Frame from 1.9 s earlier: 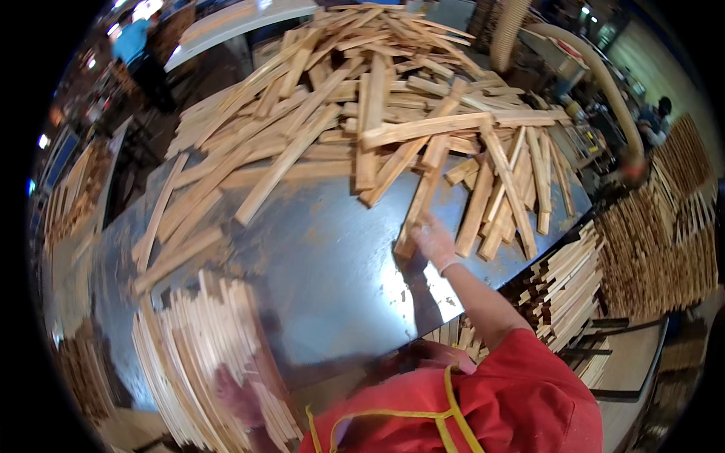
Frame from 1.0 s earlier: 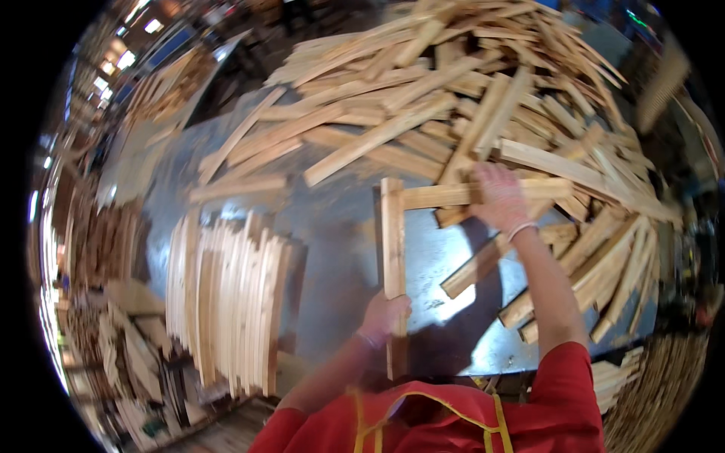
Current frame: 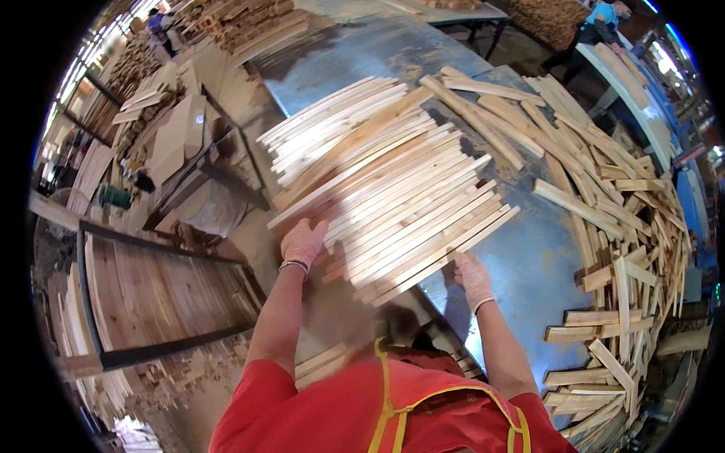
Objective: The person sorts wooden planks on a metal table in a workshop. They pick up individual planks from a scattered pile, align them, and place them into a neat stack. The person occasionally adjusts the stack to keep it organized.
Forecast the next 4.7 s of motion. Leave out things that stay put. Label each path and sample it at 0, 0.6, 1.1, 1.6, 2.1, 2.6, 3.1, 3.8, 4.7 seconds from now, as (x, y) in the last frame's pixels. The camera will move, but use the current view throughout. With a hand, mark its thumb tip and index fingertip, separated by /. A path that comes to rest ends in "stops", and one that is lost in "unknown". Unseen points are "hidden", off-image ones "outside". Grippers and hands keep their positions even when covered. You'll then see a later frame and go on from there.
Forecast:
bundle of pale wooden planks: (419, 226) (445, 248) (460, 241) (596, 150) (438, 233) (434, 230) (432, 219) (367, 128) (367, 128)
wooden plank: hidden hidden hidden hidden hidden hidden (447, 234) (349, 133) hidden
left hand: (324, 222)/(307, 225) (405, 229)/(388, 223) (447, 221)/(429, 199) (521, 143)/(503, 73) (382, 204)/(399, 189) (364, 271)/(361, 259) (363, 282)/(363, 277) (320, 164)/(320, 157) (358, 193)/(371, 166)
right hand: (458, 255)/(457, 254) (498, 246)/(500, 242) (495, 248)/(495, 244) (620, 230)/(644, 214) (444, 296)/(473, 278) (457, 265)/(465, 257) (452, 264)/(456, 251) (434, 243)/(438, 249) (520, 228)/(538, 233)

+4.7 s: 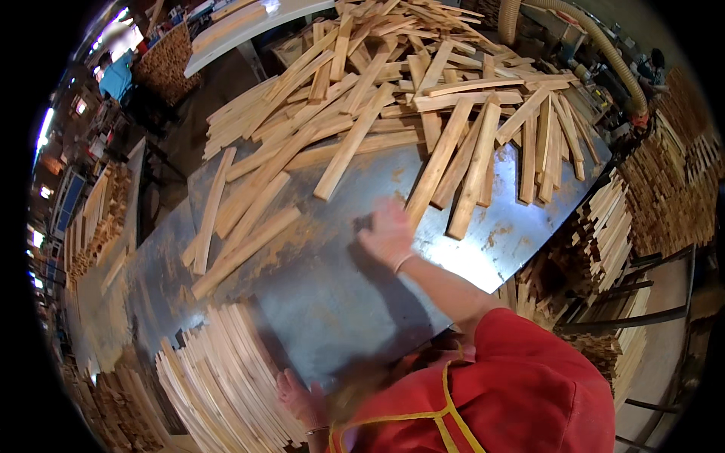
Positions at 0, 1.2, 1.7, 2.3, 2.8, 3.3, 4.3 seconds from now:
wooden plank: (438, 161) (346, 293) (276, 362) hidden hidden hidden hidden
wooden plank: (476, 170) (476, 170) (426, 196) (383, 250) (375, 263) stops
wooden plank: hidden hidden (425, 103) (392, 107) (334, 282) (274, 361) hidden
wooden plank: hidden hidden (437, 124) (437, 124) (437, 124) (437, 124) (296, 322)
wooden plank: hidden hidden hidden hidden (480, 169) (488, 162) (375, 271)
left hand: (314, 386)/(287, 372) (377, 351)/(365, 341) (308, 392)/(282, 389) (382, 305)/(360, 279) (353, 293)/(345, 290) (292, 380)/(269, 371) (333, 372)/(314, 362)
right hand: (365, 232)/(373, 207) (355, 327)/(355, 301) (419, 219)/(407, 210) (426, 131)/(432, 116) (359, 313)/(365, 288) (473, 199)/(486, 184) (390, 276)/(373, 261)

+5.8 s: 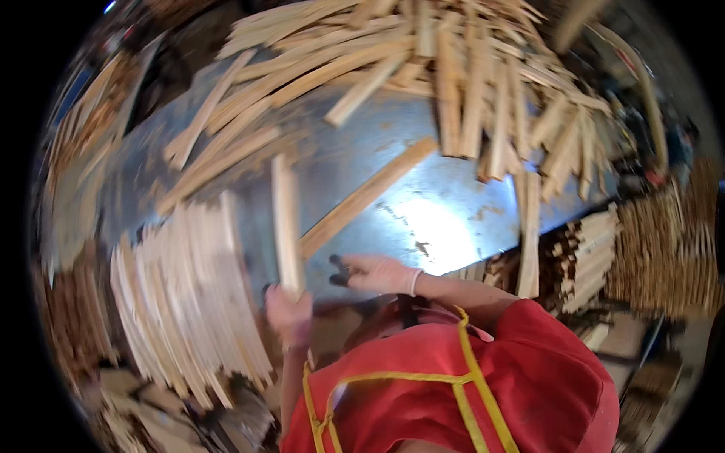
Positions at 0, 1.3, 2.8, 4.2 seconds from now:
wooden plank: (365, 195) (328, 205) (257, 255) hidden
wooden plank: (288, 232) (261, 279) hidden hidden
wooden plank: hidden (364, 227) (266, 246) hidden
wooden plank: hidden (460, 93) (452, 94) (212, 286)
left hand: (305, 294)/(286, 284) (366, 249)/(356, 231) (286, 313)/(268, 298) (273, 323)/(269, 304)
right hand: (360, 280)/(357, 264) (358, 220)/(352, 204) (435, 101)/(420, 84) (282, 272)/(285, 242)

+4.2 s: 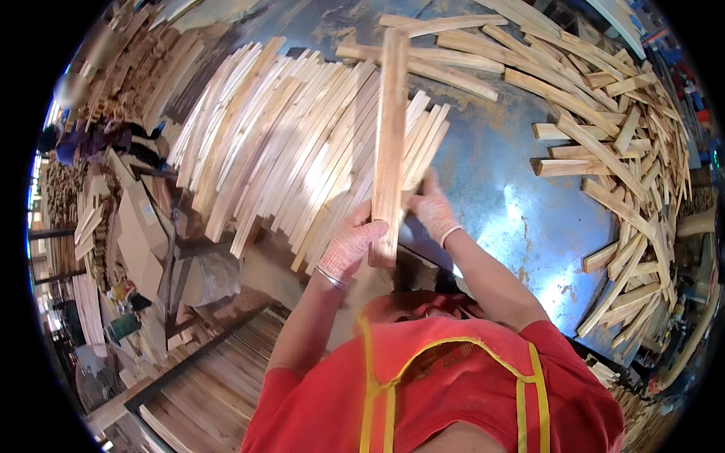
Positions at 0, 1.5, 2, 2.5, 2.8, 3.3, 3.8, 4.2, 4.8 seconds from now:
wooden plank: hidden (538, 231) (460, 209) (407, 195) hidden hidden hidden hidden hidden
wooden plank: hidden (614, 216) (473, 198) (421, 200) hidden hidden hidden hidden hidden
wooden plank: hidden hidden (582, 318) (582, 318) (583, 288) (597, 244) (545, 234) (431, 190) hidden
wooden plank: hidden (568, 160) (568, 160) (568, 160) (568, 160) (583, 203) (476, 177) (415, 172) (670, 123)
left hand: (385, 226)/(388, 208) (478, 255)/(478, 228) (423, 293)/(417, 276) (431, 271)/(432, 252) (499, 234)/(510, 205) (526, 233)/(521, 237) (431, 261)/(429, 232) (391, 260)/(383, 238) (515, 296)/(524, 266)
right hand: (410, 193)/(427, 173) (612, 213)/(616, 199) (471, 204)/(468, 197) (565, 256)/(573, 251) (572, 286)/(581, 277) (594, 226)/(596, 225) (532, 234)/(553, 214) (412, 211)/(416, 192) (650, 175)/(653, 176)

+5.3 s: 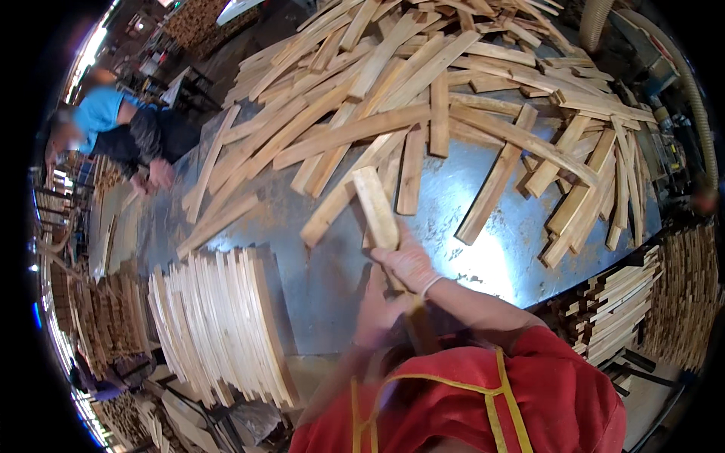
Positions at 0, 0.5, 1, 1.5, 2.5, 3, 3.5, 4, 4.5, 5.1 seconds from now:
wooden plank: (389, 243) (281, 318) (279, 336) (279, 336) hidden hidden hidden hidden hidden hidden
wooden plank: (387, 181) (385, 183) (363, 265) (357, 296) (366, 277) (366, 277) (366, 277) (366, 277) (359, 284) (305, 301)
wooden plank: (351, 190) (351, 190) (351, 190) (351, 190) (280, 299) (277, 322) hidden hidden hidden hidden
wooden plank: (353, 133) (353, 133) (353, 133) (327, 171) (334, 280) (329, 281) (277, 314) hidden hidden hidden
wooden plank: hidden (388, 185) (388, 185) (388, 185) (388, 185) (393, 170) (336, 253) (275, 303) (285, 318) hidden
wooden plank: hidden hidden hidden hidden hidden hidden hidden (503, 231) (506, 201) (374, 289)
left hand: (405, 296)/(385, 267) (289, 339)/(271, 324) (354, 334)/(329, 312) (365, 338)/(344, 316) (292, 351)/(276, 339) (342, 301)/(331, 295) (314, 337)/(292, 323) (303, 336)/(303, 326) (338, 339)/(313, 320) (307, 349)/(286, 335)
right hand: (378, 250)/(395, 217) (381, 241)/(371, 225) (333, 277)/(322, 265) (389, 207)/(378, 167) (364, 317)/(358, 323) (402, 187)/(418, 167) (356, 279)/(357, 276) (400, 265)/(405, 242) (520, 214)/(525, 186) (390, 250)/(389, 242)

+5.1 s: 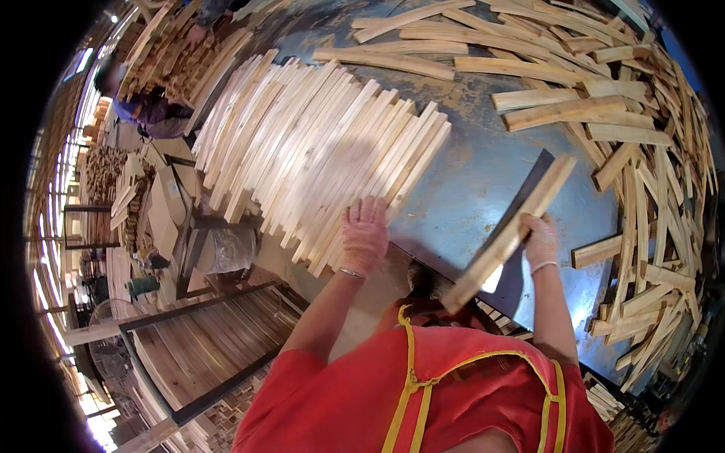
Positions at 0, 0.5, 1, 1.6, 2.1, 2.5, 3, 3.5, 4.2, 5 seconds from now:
wooden plank: (510, 232) (399, 210) (409, 202) (409, 202) hidden hidden hidden hidden hidden hidden
wooden plank: hidden hidden (353, 178) (315, 136) hidden hidden hidden hidden hidden hidden
wooden plank: hidden hidden hidden (618, 210) (416, 204) (408, 202) (414, 185) (414, 185) hidden hidden
wooden plank: hidden hidden hidden hidden hidden (395, 197) (408, 161) (309, 159) (301, 142) hidden
wooden plank: hidden hidden hidden hidden hidden (593, 177) (593, 177) (567, 187) (406, 187) (425, 189)
left hand: (385, 227)/(382, 199) (311, 269)/(315, 271) (287, 233)/(307, 228) (295, 195)/(286, 179) (350, 302)/(353, 300) (338, 276)/(348, 273) (372, 224)/(371, 193) (289, 201)/(275, 190) (277, 189)/(266, 184) (494, 278)/(500, 246)
right hand: (525, 216)/(527, 209) (423, 203)/(431, 188) (544, 227)/(552, 216) (605, 257)/(619, 243) (414, 243)/(429, 225) (408, 219)/(432, 203) (472, 196)/(476, 191) (554, 193)/(557, 189) (408, 238)/(414, 219) (564, 256)/(576, 241)

